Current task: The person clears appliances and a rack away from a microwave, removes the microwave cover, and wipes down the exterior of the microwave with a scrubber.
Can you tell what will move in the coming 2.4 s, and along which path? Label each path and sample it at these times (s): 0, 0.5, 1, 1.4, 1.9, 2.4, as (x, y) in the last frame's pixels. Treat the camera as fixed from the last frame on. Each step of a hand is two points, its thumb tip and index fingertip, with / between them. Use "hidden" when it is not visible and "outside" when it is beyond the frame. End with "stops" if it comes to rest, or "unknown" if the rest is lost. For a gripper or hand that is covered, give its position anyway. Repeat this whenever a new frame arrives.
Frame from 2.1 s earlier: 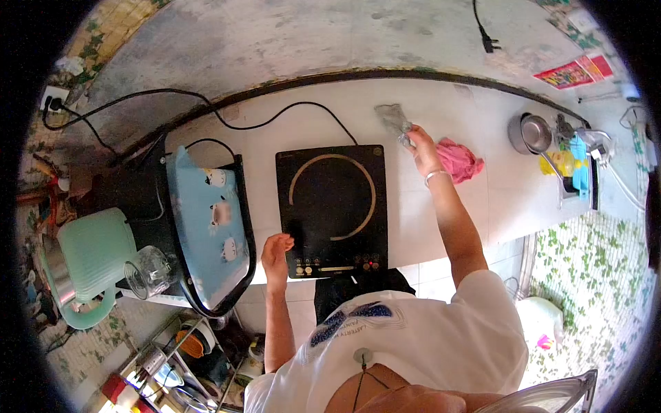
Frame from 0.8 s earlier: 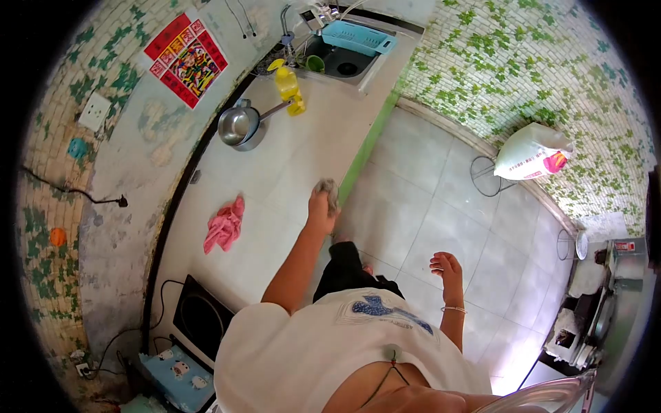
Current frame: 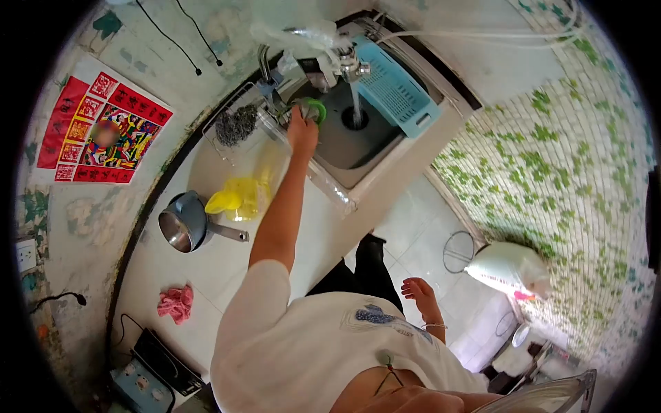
silver mesh scrubber cloth: (308, 112) (346, 99) (333, 111) (300, 190) (214, 215) (209, 219)
left hand: (308, 115)/(299, 105) (335, 86)/(338, 83) (323, 113)/(316, 109) (289, 190)/(291, 178) (203, 223)/(207, 207) (200, 224)/(204, 209)
right hand: (413, 281)/(406, 281) (453, 172)/(446, 176) (434, 156)/(430, 161) (329, 163)/(328, 167) (196, 188)/(199, 188) (203, 190)/(207, 186)

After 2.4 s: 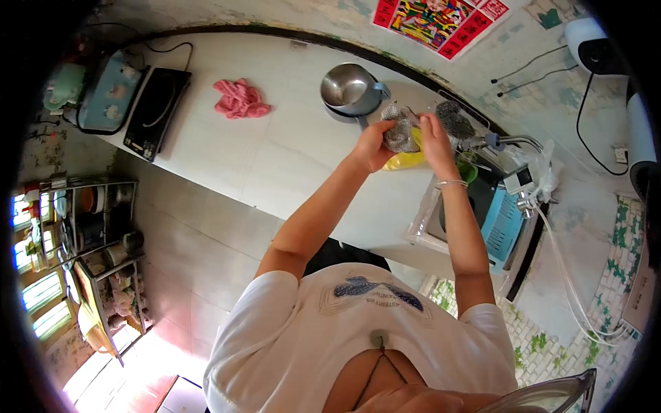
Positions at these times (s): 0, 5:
silver mesh scrubber cloth: (400, 129) outside
left hand: (394, 121)/(405, 121) outside

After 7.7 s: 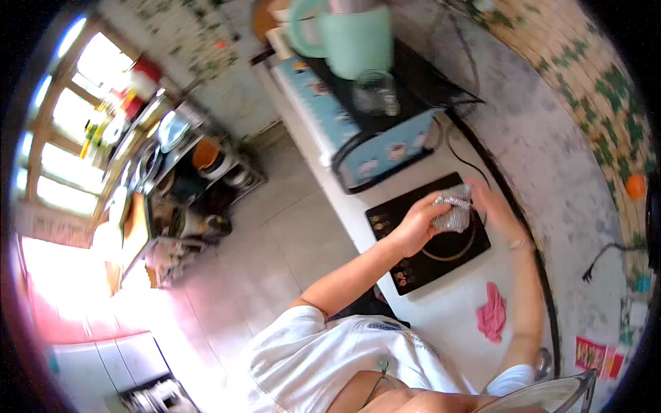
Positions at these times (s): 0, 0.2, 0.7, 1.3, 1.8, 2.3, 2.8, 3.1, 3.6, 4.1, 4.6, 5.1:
silver mesh scrubber cloth: (453, 209) (419, 226) (308, 203) (237, 140) (255, 58) (319, 40) (337, 47) (321, 59) (312, 58) stops
red and black knife sharpener: hidden hidden hidden hidden (293, 27) (293, 27) (293, 27) (293, 27) (293, 27) (294, 31) (292, 26) (274, 45)
cream electric pot with lid: (281, 31) (281, 31) (281, 31) (281, 31) (281, 31) (281, 31) (281, 31) (281, 31) (281, 31) (281, 31) (281, 31) (300, 4)
left hand: (447, 204)/(456, 194) (410, 235)/(410, 224) (290, 228)/(282, 206) (220, 140)/(217, 140) (245, 51)/(245, 54) (305, 30)/(309, 28) (324, 36)/(330, 33) (314, 50)/(319, 45) (305, 49)/(306, 44) (282, 39)/(280, 36) (280, 31)/(280, 29) (274, 46)/(267, 51)
right hand: (479, 188)/(467, 186) (431, 232)/(409, 226) (299, 206)/(291, 201) (247, 141)/(244, 146) (265, 74)/(261, 79) (277, 56)/(280, 59) (279, 48)/(284, 51) (276, 40)/(280, 43) (272, 38)/(280, 41) (276, 73)/(276, 77) (267, 72)/(266, 77) (285, 32)/(295, 35)

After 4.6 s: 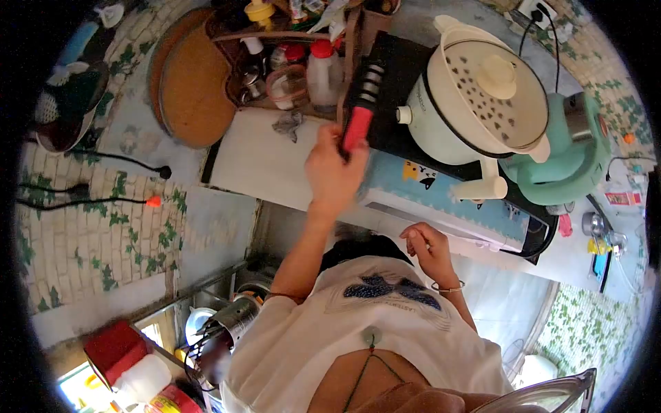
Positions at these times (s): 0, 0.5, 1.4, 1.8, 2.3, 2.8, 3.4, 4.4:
red and black knife sharpener: (360, 114) (233, 143) (251, 151) stops
cream electric pot with lid: (478, 101) (478, 99) (486, 228) (391, 321) outside outside outside hidden
left hand: (361, 141)/(341, 133) (241, 146)/(231, 159) (304, 233)/(300, 228) (356, 355)/(357, 350) outside/(367, 410) outside outside (414, 320)/(411, 310)
right hand: (411, 233)/(405, 238) (474, 177)/(477, 170) (506, 275)/(503, 279) (445, 315)/(443, 314) outside outside (344, 403)/(343, 398) (581, 262)/(571, 268)

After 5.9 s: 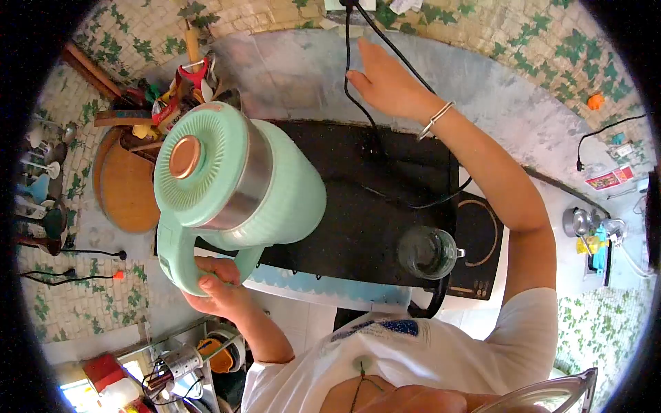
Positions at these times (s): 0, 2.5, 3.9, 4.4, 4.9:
mint green electric kettle: (240, 186) hidden hidden hidden (553, 270)

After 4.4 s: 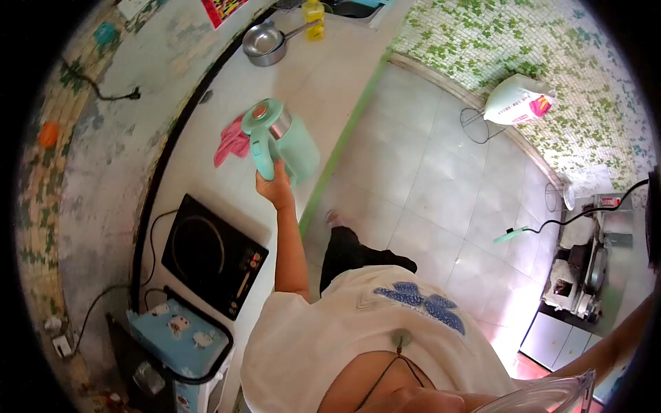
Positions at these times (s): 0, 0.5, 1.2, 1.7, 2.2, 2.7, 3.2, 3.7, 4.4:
mint green kettle base with cord: hidden (403, 102) (367, 57) (338, 57) (334, 43) (329, 29) (313, 67) (313, 75) (313, 75)

